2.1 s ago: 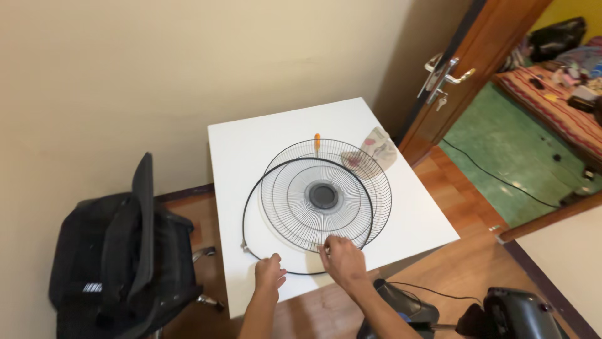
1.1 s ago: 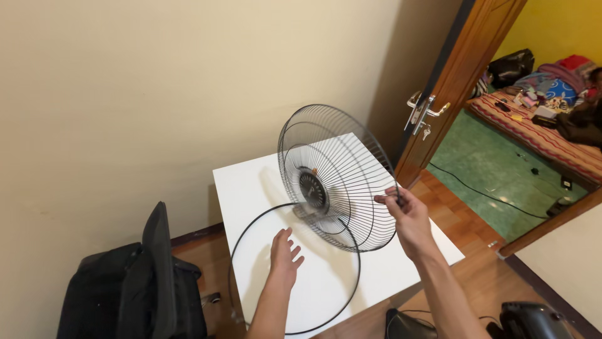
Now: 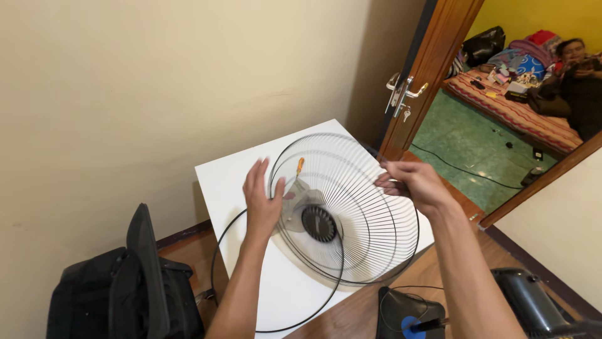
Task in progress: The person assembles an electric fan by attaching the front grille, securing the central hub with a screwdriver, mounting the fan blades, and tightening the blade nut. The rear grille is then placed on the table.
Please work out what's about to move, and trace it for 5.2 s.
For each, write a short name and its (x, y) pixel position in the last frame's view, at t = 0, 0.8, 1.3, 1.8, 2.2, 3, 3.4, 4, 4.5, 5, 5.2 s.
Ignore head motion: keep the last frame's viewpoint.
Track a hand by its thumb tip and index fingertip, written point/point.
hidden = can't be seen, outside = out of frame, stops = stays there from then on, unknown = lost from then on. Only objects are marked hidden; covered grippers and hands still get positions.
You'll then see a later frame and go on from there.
black wire fan grille: (337, 213) (301, 216) (307, 213) (281, 216) (279, 230) (279, 209) (276, 212) (274, 219) (290, 220) (292, 224) (294, 223)
black fan rim ring: (277, 266) (277, 266) (277, 266) (277, 266) (277, 266) (277, 266) (277, 266) (280, 258) (297, 241) (304, 243) (303, 244)
beige cloth with red print: (301, 205) (301, 205) (301, 205) (301, 205) (301, 205) (295, 182) (313, 158) (335, 155) stops
left hand: (283, 181)/(267, 160) (241, 168)/(245, 182) (264, 183)/(256, 177) (240, 219)/(233, 195) (216, 219)/(216, 204) (218, 218)/(220, 210) (216, 221)/(218, 211) (208, 229)/(209, 220) (235, 222)/(236, 216) (237, 223)/(232, 215) (234, 229)/(224, 239)
right hand: (392, 164)/(382, 168) (348, 176)/(348, 179) (316, 155)/(313, 168) (289, 162)/(289, 165) (325, 199)/(334, 186) (319, 196)/(313, 188) (331, 160)/(333, 161) (322, 196)/(325, 196) (336, 187)/(339, 188) (345, 192)/(346, 196) (344, 193)/(346, 195)

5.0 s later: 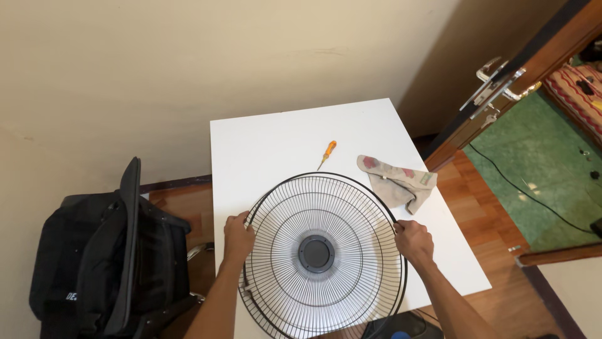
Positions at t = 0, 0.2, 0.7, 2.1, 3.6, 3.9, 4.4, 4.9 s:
black wire fan grille: (318, 254) (320, 254) (320, 254) (320, 254) (319, 262) (317, 264) stops
black fan rim ring: (325, 259) (322, 258) (310, 250) (319, 264) (317, 264) (315, 268) (315, 275) (314, 259)
left hand: (250, 227)/(246, 214) (246, 231)/(232, 236) (231, 226)/(232, 217) (240, 241)/(241, 228) (248, 225)/(243, 232) (246, 228)/(244, 234) (237, 251)/(234, 254) (244, 295)/(241, 292)
right hand: (395, 226)/(395, 228) (394, 226)/(395, 227) (391, 243)/(395, 238) (396, 233)/(398, 225) (377, 208)/(373, 207) (378, 214)/(372, 212) (388, 238)/(387, 238) (400, 280)/(398, 280)

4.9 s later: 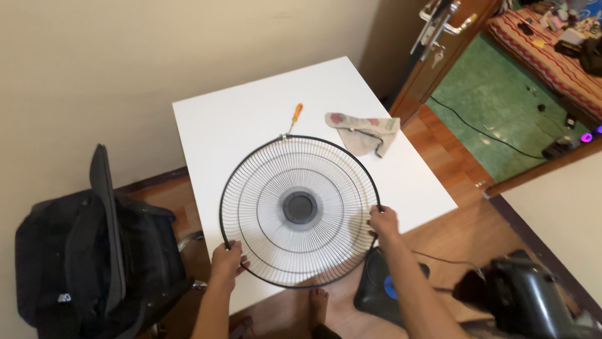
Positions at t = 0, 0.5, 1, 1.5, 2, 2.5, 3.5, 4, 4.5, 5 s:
black wire fan grille: (299, 208) (299, 206) (292, 202) (287, 204) (296, 206) (296, 205) (294, 197) (295, 189) stops
black fan rim ring: (300, 211) (298, 208) (292, 206) (289, 212) (297, 213) (297, 212) (294, 203) (297, 194) stops
left hand: (239, 242)/(237, 242) (257, 260)/(241, 251) (249, 260)/(245, 255) (239, 254)/(237, 255) (241, 256)/(229, 244) (234, 235)/(223, 231) (230, 230)/(224, 224) (235, 223)/(230, 217) (224, 192)/(221, 199) (227, 198)/(219, 201)
right hand: (374, 208)/(373, 209) (366, 236)/(366, 231) (358, 231)/(353, 234) (353, 231)/(355, 229) (364, 232)/(371, 220) (361, 234)/(369, 224) (350, 157)/(354, 161) (343, 149)/(348, 150) (345, 152)/(352, 151) (344, 152)/(347, 148)

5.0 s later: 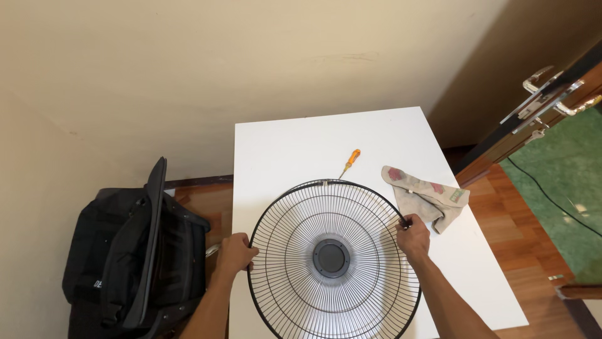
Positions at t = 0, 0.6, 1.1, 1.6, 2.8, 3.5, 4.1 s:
left hand: (255, 250)/(246, 253) (267, 207)/(264, 213) (277, 208)/(274, 211) (284, 201)/(278, 206) (286, 196)/(281, 210) (289, 200)/(281, 214) (273, 206)/(270, 220)
right hand: (397, 227)/(402, 223) (398, 227)/(403, 222) (395, 214)/(400, 216) (395, 214)/(401, 215) (393, 209)/(393, 204) (401, 214)/(403, 210) (402, 216)/(403, 212)

